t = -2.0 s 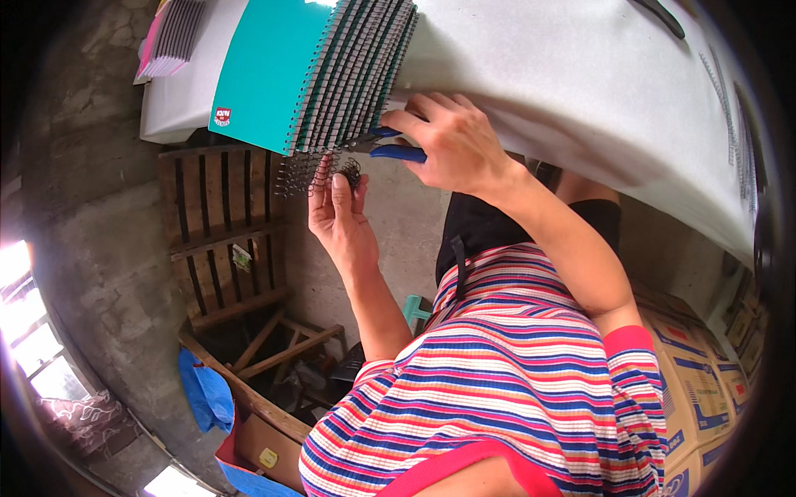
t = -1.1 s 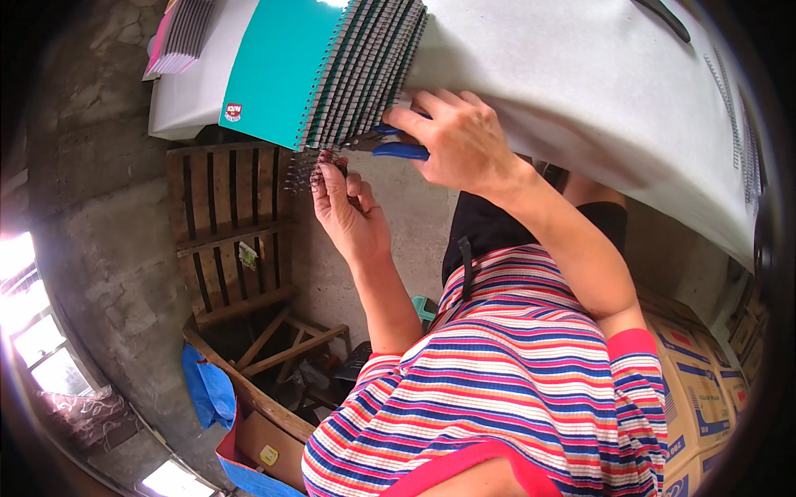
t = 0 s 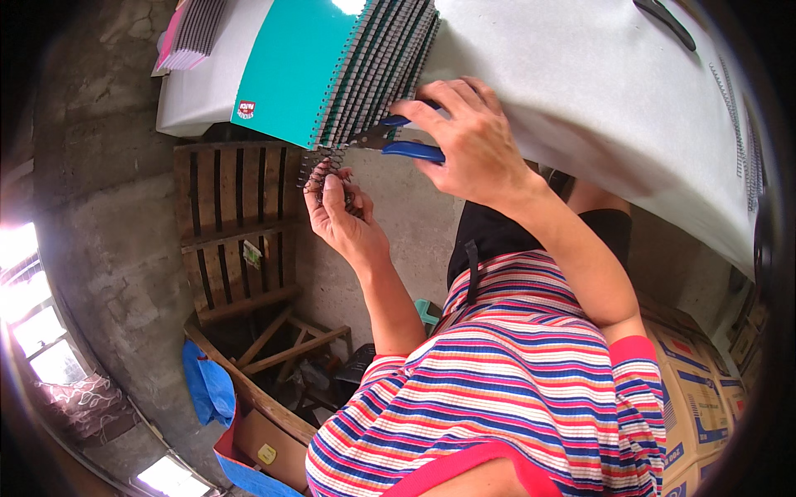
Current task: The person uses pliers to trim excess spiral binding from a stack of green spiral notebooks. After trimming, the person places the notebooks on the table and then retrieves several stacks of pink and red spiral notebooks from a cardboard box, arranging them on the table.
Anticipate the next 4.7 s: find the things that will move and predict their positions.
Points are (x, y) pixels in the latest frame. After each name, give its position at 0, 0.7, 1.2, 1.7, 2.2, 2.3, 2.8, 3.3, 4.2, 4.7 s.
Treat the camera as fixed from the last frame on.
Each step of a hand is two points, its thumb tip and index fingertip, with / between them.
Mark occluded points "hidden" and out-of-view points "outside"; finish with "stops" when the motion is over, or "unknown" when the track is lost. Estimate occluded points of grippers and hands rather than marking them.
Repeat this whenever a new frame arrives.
blue-handled pliers: (394, 137) (400, 141) (391, 150) (385, 141) (389, 136) (385, 136) (376, 146) (380, 144) (387, 136) (709, 200)
bunch of black spiral wire offcuts: (342, 195) (326, 192) (329, 186) (338, 198) (326, 190) (326, 192) (327, 199) (329, 199) (283, 215) hidden
left hand: (328, 174)/(326, 164) (337, 168)/(322, 164) (330, 171)/(331, 169) (335, 186)/(317, 161) (325, 183)/(322, 174) (328, 182)/(319, 174) (333, 185)/(305, 168) (334, 187)/(309, 168) (293, 223)/(279, 201) unknown
right hand: (418, 150)/(399, 110) (420, 154)/(406, 117) (412, 166)/(398, 132) (409, 154)/(388, 112) (412, 146)/(390, 107) (409, 153)/(384, 107) (402, 156)/(378, 116) (402, 158)/(383, 118) (414, 153)/(399, 110) (699, 183)/(717, 173)

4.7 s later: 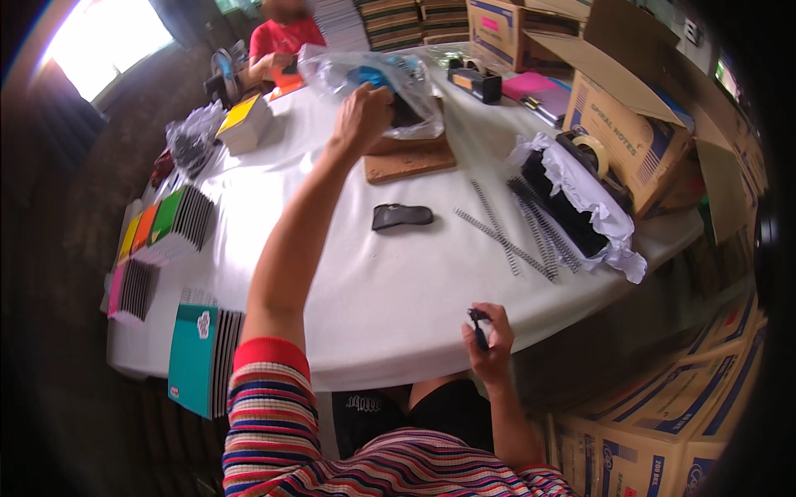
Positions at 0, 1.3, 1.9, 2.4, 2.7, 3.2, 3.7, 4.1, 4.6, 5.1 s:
blue-handled pliers: (479, 329) (298, 399) (274, 409) (272, 409) (276, 413) (267, 406) (273, 417) (267, 408) (263, 404) (265, 412)
stack of teal-green spiral notebooks: (206, 358) (213, 364) (211, 379) stops
left hand: (388, 105)/(391, 96) (202, 398)/(224, 381) (193, 403)/(220, 384) stops
right hand: (462, 327)/(474, 305) (310, 407)/(286, 395) (290, 417)/(262, 406) (286, 420)/(263, 406) (282, 424)/(268, 405) (281, 414)/(254, 402) (270, 424)/(268, 416) (279, 416)/(257, 400) (278, 409)/(253, 402) (267, 424)/(265, 411)

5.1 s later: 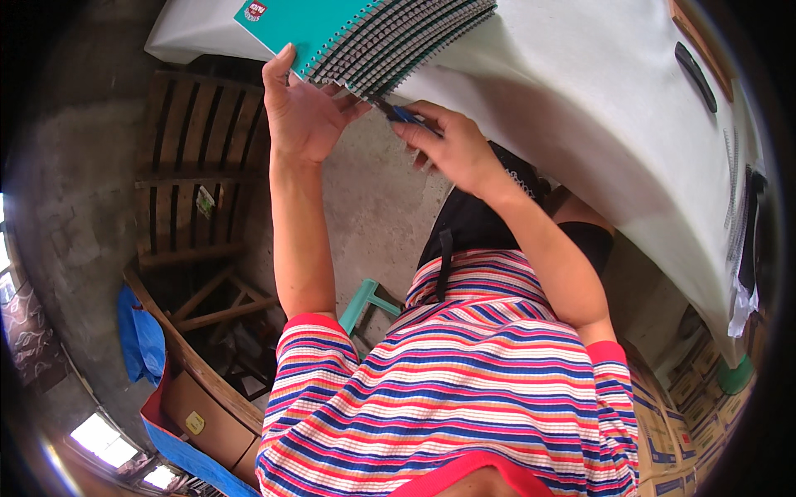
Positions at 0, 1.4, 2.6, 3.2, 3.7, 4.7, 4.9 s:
blue-handled pliers: (403, 117) (399, 106) (391, 101) (393, 107) (381, 128) (377, 112) (381, 100)
right hand: (398, 137)/(399, 115) (396, 122)/(396, 85) (390, 119)/(395, 73) (382, 126)/(393, 82) (368, 127)/(368, 109) (362, 132)/(371, 95) (372, 122)/(382, 74)

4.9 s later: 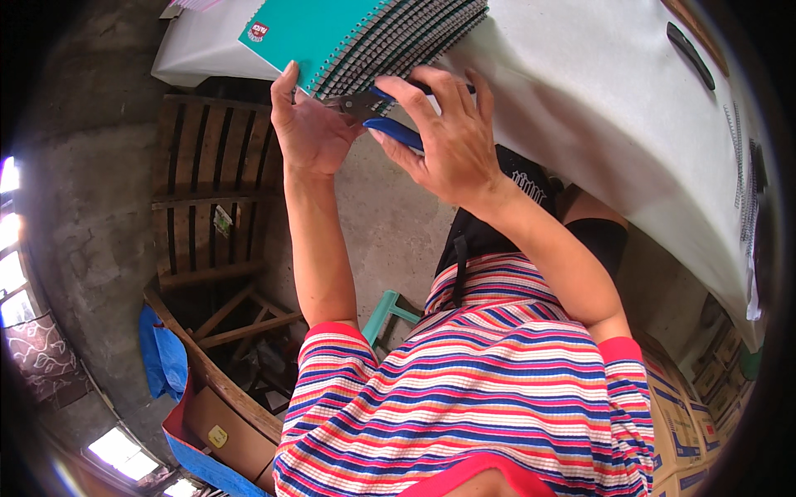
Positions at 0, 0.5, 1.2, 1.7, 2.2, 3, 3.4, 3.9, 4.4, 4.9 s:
blue-handled pliers: (383, 113) (380, 98) (383, 78) (379, 114) (382, 125) (384, 138) (619, 90) (674, 119) stops
stack of teal-green spiral notebooks: (359, 34) (361, 34) (358, 37) (361, 36) (363, 36) (365, 35) (371, 15) (408, 8) (399, 12) (403, 15)
left hand: (284, 67)/(340, 53) (288, 66)/(335, 54) (288, 71)/(338, 58) (291, 68)/(329, 53) (292, 69)/(336, 54) (295, 67)/(338, 49) (324, 73)/(354, 63) (254, 89)/(292, 85) (350, 30)/(343, 55) (397, 99)/(358, 119)
right hand: (379, 135)/(383, 87) (387, 120)/(372, 80) (388, 89)/(368, 76) (361, 136)/(376, 96) (366, 148)/(377, 114) (368, 131)/(373, 140) (603, 107)/(622, 82) (629, 49)/(586, 33) outside outside

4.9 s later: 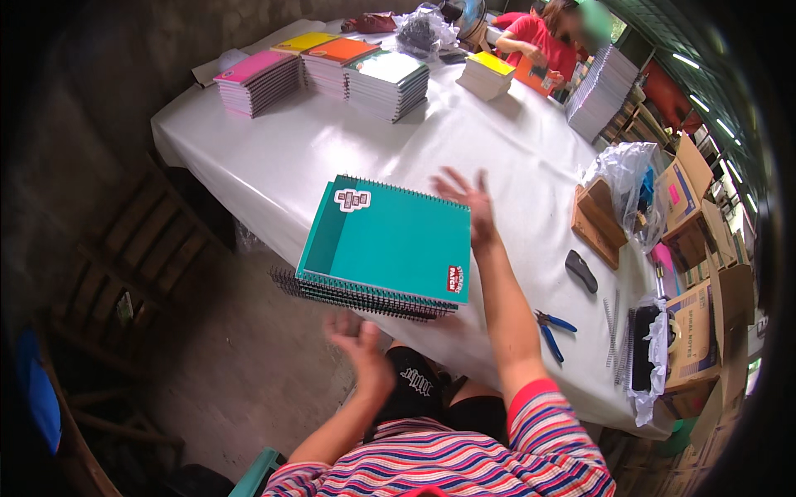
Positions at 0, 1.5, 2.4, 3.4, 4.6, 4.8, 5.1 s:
blue-handled pliers: (550, 329) (550, 329) (548, 328) (382, 341) (376, 334) (371, 334) (377, 336)
stack of teal-green spiral notebooks: (386, 246) (393, 254) (376, 260) stops
left hand: (366, 316)/(318, 311) (365, 324)/(324, 296) (346, 318)/(330, 310) (340, 318)/(334, 317) (332, 323)/(333, 317) (330, 321)/(331, 316) (338, 326)/(330, 313)
right hand: (486, 180)/(452, 178) (445, 275)/(464, 239) (532, 337)/(553, 312) (377, 354)/(386, 327) (373, 345)/(380, 321) (373, 343)/(376, 323) (378, 344)/(382, 320)

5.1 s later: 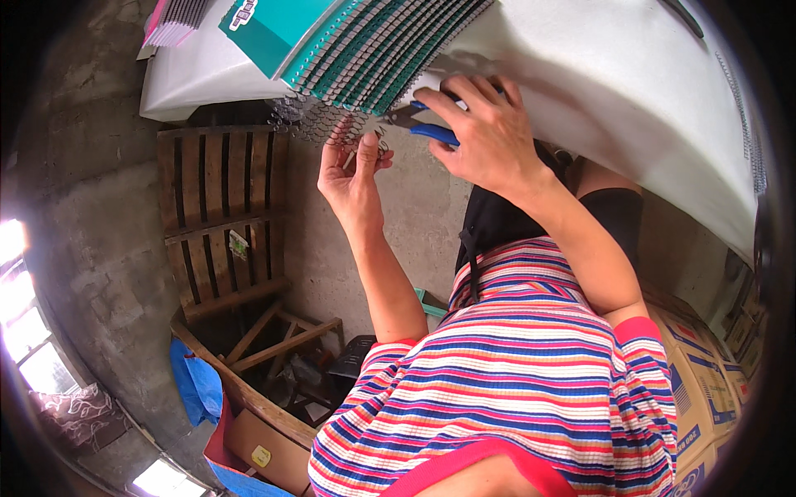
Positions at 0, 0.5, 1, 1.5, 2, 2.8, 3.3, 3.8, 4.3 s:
blue-handled pliers: (424, 122) (414, 120) (404, 115) (410, 117) (405, 121) (420, 109) (410, 104) (411, 102) (397, 106)
bunch of black spiral wire offcuts: (377, 145) (368, 137) (364, 140) (363, 140) (358, 136) (363, 128) (355, 134) (358, 138) (346, 126)
left hand: (369, 132)/(358, 121) (357, 133)/(356, 124) (355, 131)/(345, 117) (351, 134)/(346, 119) (349, 133)/(341, 120) (353, 124)/(349, 114) (343, 131)/(337, 116) (345, 135)/(325, 118) (328, 123)/(327, 113)
right hand: (438, 132)/(424, 98) (437, 133)/(424, 106) (421, 122)/(411, 90) (423, 123)/(425, 105) (428, 124)/(420, 110) (434, 118)/(428, 96) (423, 114)/(416, 83) (428, 110)/(423, 81) (426, 107)/(410, 88)

